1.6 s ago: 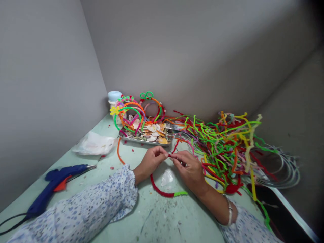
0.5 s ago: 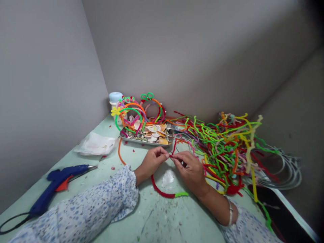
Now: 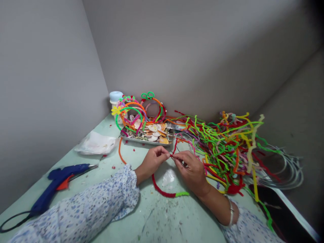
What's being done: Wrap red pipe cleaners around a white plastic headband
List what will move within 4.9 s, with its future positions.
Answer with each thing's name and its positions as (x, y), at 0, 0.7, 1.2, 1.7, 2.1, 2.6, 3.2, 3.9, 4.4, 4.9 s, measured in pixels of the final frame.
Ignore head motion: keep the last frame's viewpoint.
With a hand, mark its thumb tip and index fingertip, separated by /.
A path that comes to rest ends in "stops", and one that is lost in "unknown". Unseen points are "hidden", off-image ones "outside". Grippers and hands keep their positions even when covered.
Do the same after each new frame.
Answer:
red pipe cleaner: (173, 155) (172, 155) (172, 155) (172, 156) (172, 158) stops
right hand: (176, 159)/(172, 158) (176, 160)/(173, 158) (175, 160)/(172, 157) (175, 159)/(173, 158) (175, 160)/(173, 158) (175, 159)/(173, 160) (174, 155)/(175, 163) (175, 157)/(177, 163) (175, 159)/(171, 155) (175, 161)/(171, 156)

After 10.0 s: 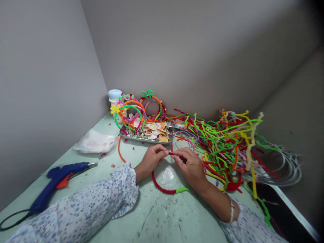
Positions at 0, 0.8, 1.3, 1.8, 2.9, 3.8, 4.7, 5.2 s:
right hand: (174, 156)/(171, 154) (174, 156)/(171, 154) (174, 155)/(172, 158) (174, 154)/(174, 160) (174, 154)/(176, 161) (175, 158)/(171, 154) (173, 155)/(173, 157) (172, 155)/(172, 157)

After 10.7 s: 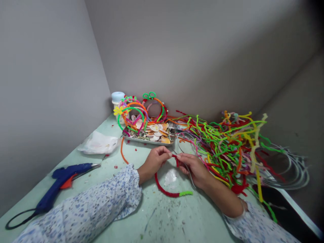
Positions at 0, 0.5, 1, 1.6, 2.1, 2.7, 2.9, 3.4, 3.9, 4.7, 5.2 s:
right hand: (177, 156)/(180, 162) (177, 156)/(180, 162) (178, 156)/(180, 162) (177, 159)/(174, 157) (178, 159)/(174, 154) (178, 157)/(174, 155) (179, 157)/(175, 156) (176, 156)/(177, 161) (175, 155)/(177, 160) (176, 156)/(177, 160) (176, 156)/(179, 156)

